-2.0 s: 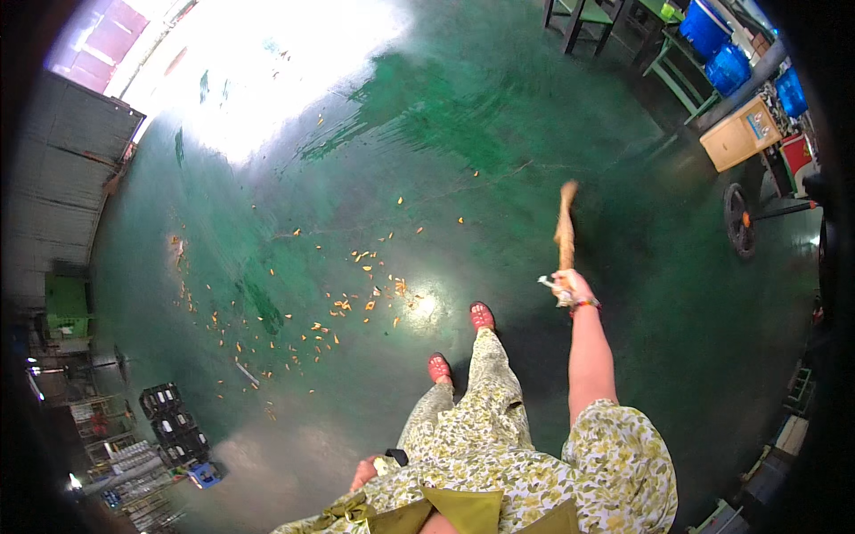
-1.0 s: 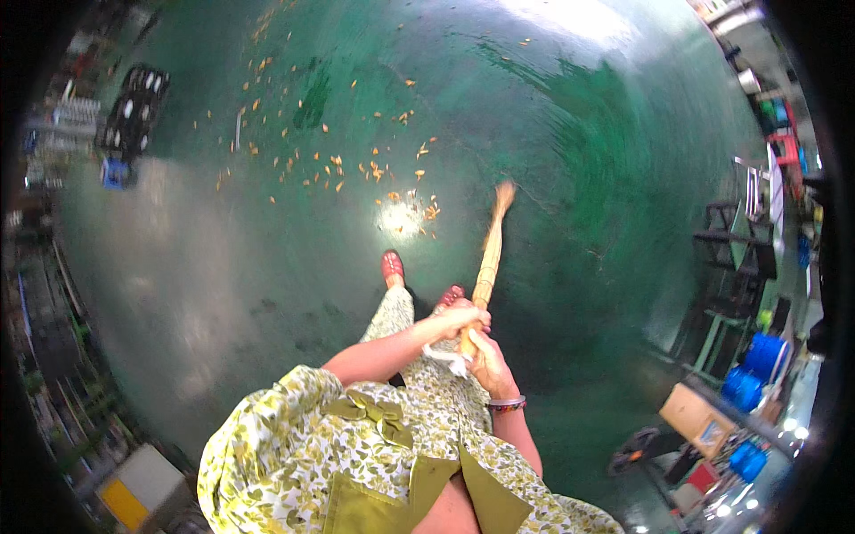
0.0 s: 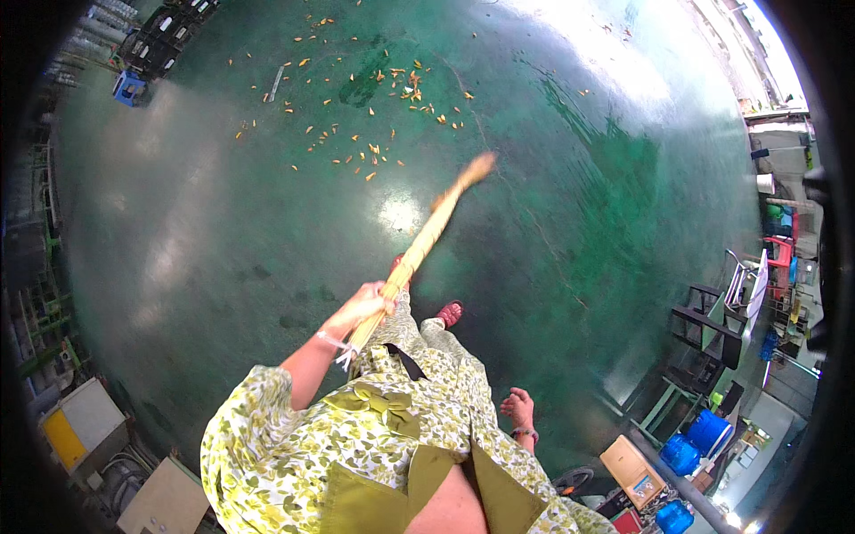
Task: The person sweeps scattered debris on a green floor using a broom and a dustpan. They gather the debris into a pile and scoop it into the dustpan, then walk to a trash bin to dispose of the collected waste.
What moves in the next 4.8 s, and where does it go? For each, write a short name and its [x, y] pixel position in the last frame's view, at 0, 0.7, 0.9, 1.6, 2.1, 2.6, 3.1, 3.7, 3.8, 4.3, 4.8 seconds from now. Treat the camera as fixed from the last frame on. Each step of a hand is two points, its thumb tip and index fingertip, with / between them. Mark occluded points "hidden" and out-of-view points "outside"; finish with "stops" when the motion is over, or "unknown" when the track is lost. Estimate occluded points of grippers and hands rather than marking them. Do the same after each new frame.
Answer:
straw broom: [430, 230] [385, 173] [461, 186] [511, 176] [473, 87] [419, 76] [341, 132] [387, 219] [386, 174] [416, 37] [405, 58]
dry orange leaves: [387, 100] [380, 101] [383, 90] [383, 90] [383, 90] [386, 77] [384, 63] [384, 63] [384, 63] [388, 48] [395, 30]
left hand: [394, 307]/[397, 295] [353, 243]/[354, 229] [407, 259]/[414, 240] [484, 195]/[482, 193] [459, 142]/[459, 133] [416, 126]/[411, 119] [410, 231]/[392, 221] [418, 218]/[422, 224] [443, 177]/[449, 181] [453, 52]/[447, 59] [464, 100]/[455, 103]
right hand: [511, 395]/[510, 389] [504, 409]/[503, 403] [506, 399]/[504, 393] [560, 347]/[557, 344] [581, 282]/[577, 276] [569, 216]/[563, 212] [561, 114]/[553, 114] [583, 98]/[578, 101] [582, 93]/[577, 95] [586, 108]/[580, 110] [565, 96]/[558, 97]

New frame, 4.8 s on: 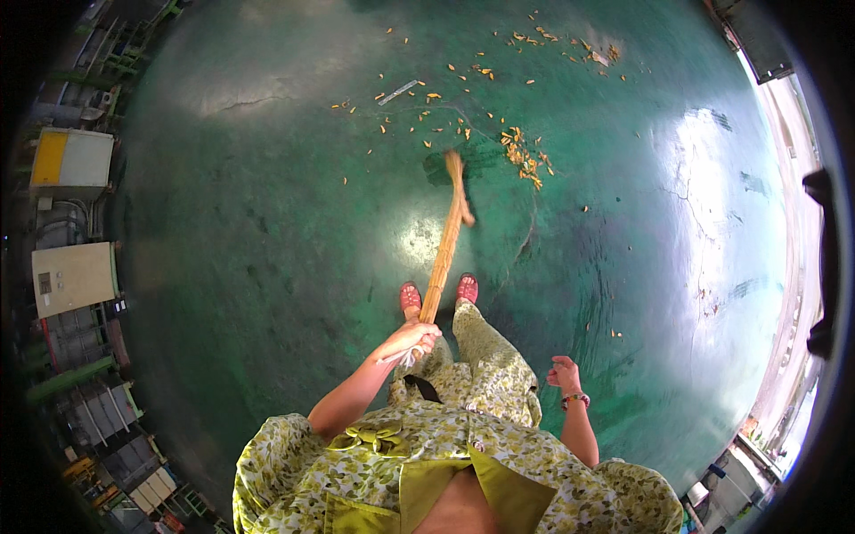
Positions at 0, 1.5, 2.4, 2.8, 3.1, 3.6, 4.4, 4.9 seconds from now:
straw broom: [448, 240] [415, 294] [277, 330] [296, 262] [350, 186] [288, 197] [227, 235] [309, 131]
dry orange leaves: [522, 154] [522, 154] [522, 154] [522, 154] [522, 154] [522, 154] [522, 154] [499, 116]
left hand: [442, 328]/[433, 324] [423, 357]/[427, 360] [327, 366]/[323, 367] [327, 294]/[324, 297] [373, 242]/[372, 239] [295, 256]/[291, 264] [247, 254]/[244, 257] [319, 176]/[316, 174]
right hand: [556, 365]/[552, 358] [542, 388]/[530, 362] [537, 322]/[526, 314] [506, 300]/[496, 286] [495, 271]/[479, 256] [465, 211]/[448, 207] [414, 218]/[406, 205] [451, 239]/[451, 244]

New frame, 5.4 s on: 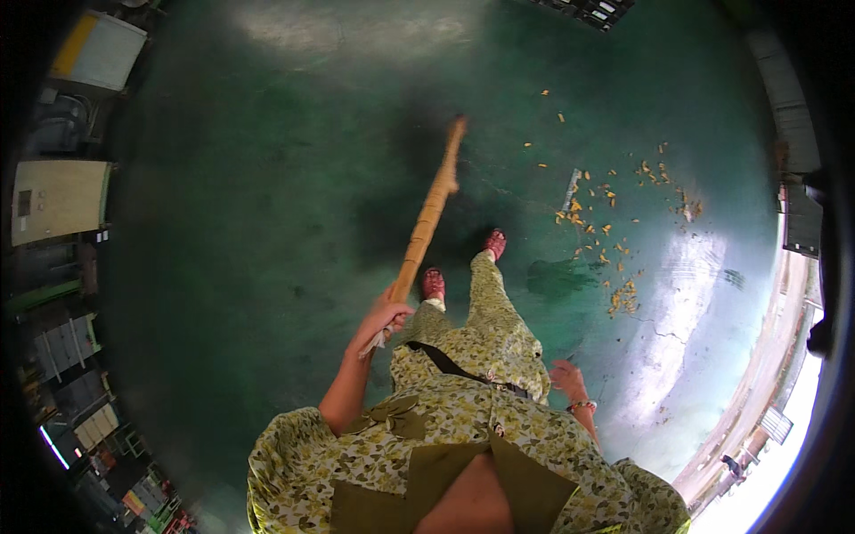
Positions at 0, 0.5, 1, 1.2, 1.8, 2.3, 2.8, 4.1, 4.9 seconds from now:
straw broom: [430, 214] [346, 172] [550, 199] [605, 212] [511, 84] [468, 46] [613, 140] [621, 96] [679, 94]
dry orange leaves: [605, 254] [605, 254] [605, 254] [614, 257] [603, 275] stops
left hand: [412, 309]/[405, 286] [359, 220]/[358, 221] [527, 257]/[522, 246] [561, 244]/[563, 239] [488, 129]/[487, 120] [456, 72]/[450, 70] [579, 151]/[577, 147] [601, 122]/[598, 111] [654, 82]/[650, 80]
right hand: [555, 371]/[552, 363] [585, 367]/[581, 361] [578, 362]/[573, 356] [571, 364]/[567, 357] [543, 316]/[541, 311] [568, 312]/[564, 308] [555, 309]/[550, 305] [613, 288]/[608, 285] [619, 242]/[615, 241]

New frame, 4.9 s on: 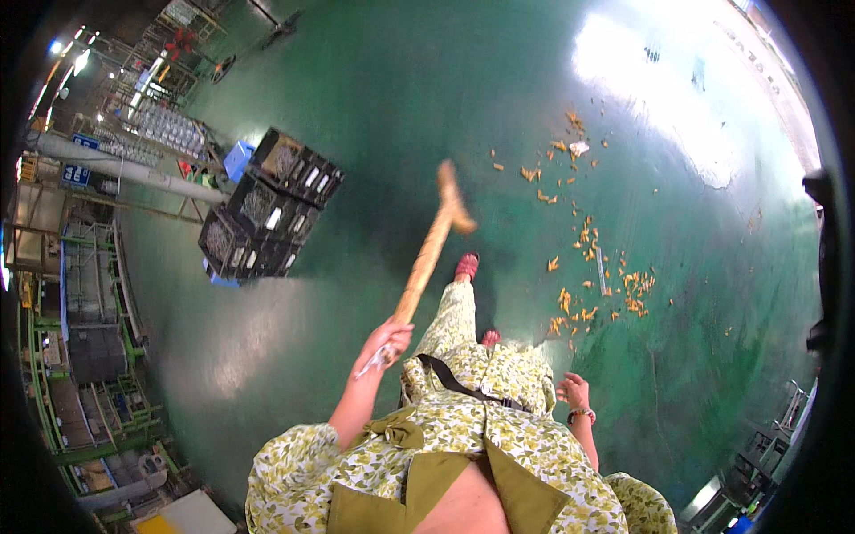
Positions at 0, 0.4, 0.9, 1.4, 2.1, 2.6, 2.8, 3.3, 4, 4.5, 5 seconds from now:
straw broom: [430, 252] [333, 229] [478, 173] [549, 197] [585, 231] [534, 370] [526, 376] [602, 255] [557, 249] [577, 283] [529, 332]
dry orange leaves: [598, 283] [598, 283] [598, 283] [608, 267] [618, 276] [633, 272] [633, 272] [622, 259] [625, 239] stops
long clear plastic wrapper strip: [601, 270] [601, 270] [601, 270] [601, 270] [601, 270] [601, 270] [601, 270] [611, 258] [630, 230] stops
left hand: [410, 326]/[407, 316] [342, 253]/[335, 255] [477, 235]/[471, 223] [501, 252]/[508, 241] [510, 275]/[525, 259] [498, 343]/[500, 343] [499, 364]/[498, 357] [551, 248]/[564, 246] [500, 232]/[513, 229] [507, 241]/[529, 241] [514, 306]/[515, 302]
right hand: [566, 381]/[564, 374] [553, 368]/[552, 362] [517, 410]/[518, 404] [510, 414]/[512, 408] [506, 431]/[508, 424] [465, 417]/[468, 411] [444, 431]/[447, 426] [430, 396]/[433, 393] [454, 415]/[460, 410] [417, 396]/[422, 392] [431, 417]/[436, 414]

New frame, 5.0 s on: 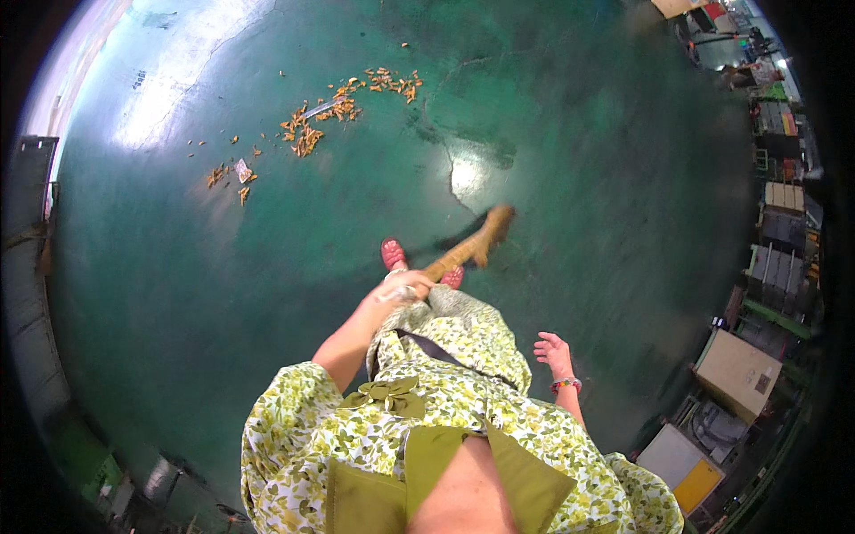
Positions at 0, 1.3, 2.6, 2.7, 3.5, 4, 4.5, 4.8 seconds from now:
straw broom: [454, 258] [455, 114] [314, 112] [305, 101] [439, 62] [374, 3] [541, 19] [529, 5]
dry orange leaves: [334, 109] [334, 109] [303, 113] stops
long clear plastic wrapper strip: [319, 109] [319, 109] [307, 73] [305, 68] [308, 50] hidden hidden hidden
left hand: [428, 278]/[423, 276] [440, 149]/[431, 145] [310, 197]/[302, 174] [288, 192]/[283, 166] [420, 90]/[417, 91] [381, 50]/[372, 42] [522, 32]/[517, 36] [514, 10]/[512, 13]
right hand: [542, 342]/[539, 334] [571, 261]/[564, 256] [541, 209]/[532, 207] [529, 198]/[521, 195] [567, 210]/[558, 207] [562, 144]/[553, 141] [540, 139]/[535, 138] [537, 157]/[532, 161]

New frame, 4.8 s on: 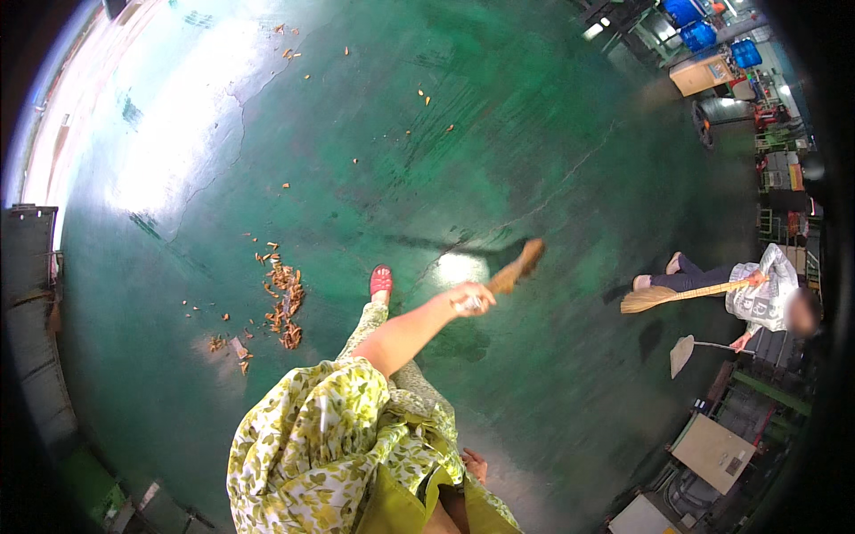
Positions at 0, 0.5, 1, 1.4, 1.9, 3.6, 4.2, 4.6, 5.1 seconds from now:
straw broom: [505, 279] [325, 196] [413, 133] [506, 123] [360, 83] [268, 85] outside outside [332, 16]
left hand: [483, 293]/[480, 297] [325, 245]/[320, 242] [388, 207]/[390, 195] [494, 147]/[497, 153] [364, 116]/[356, 118] [315, 105]/[302, 110] outside [411, 194]/[406, 205] [379, 115]/[371, 123]
right hand: [469, 451]/[468, 444] [513, 365]/[510, 356] [507, 312]/[500, 305] [552, 291]/[546, 286] [556, 206]/[548, 204] [441, 20]/[436, 22] outside outside [376, 25]/[378, 26]

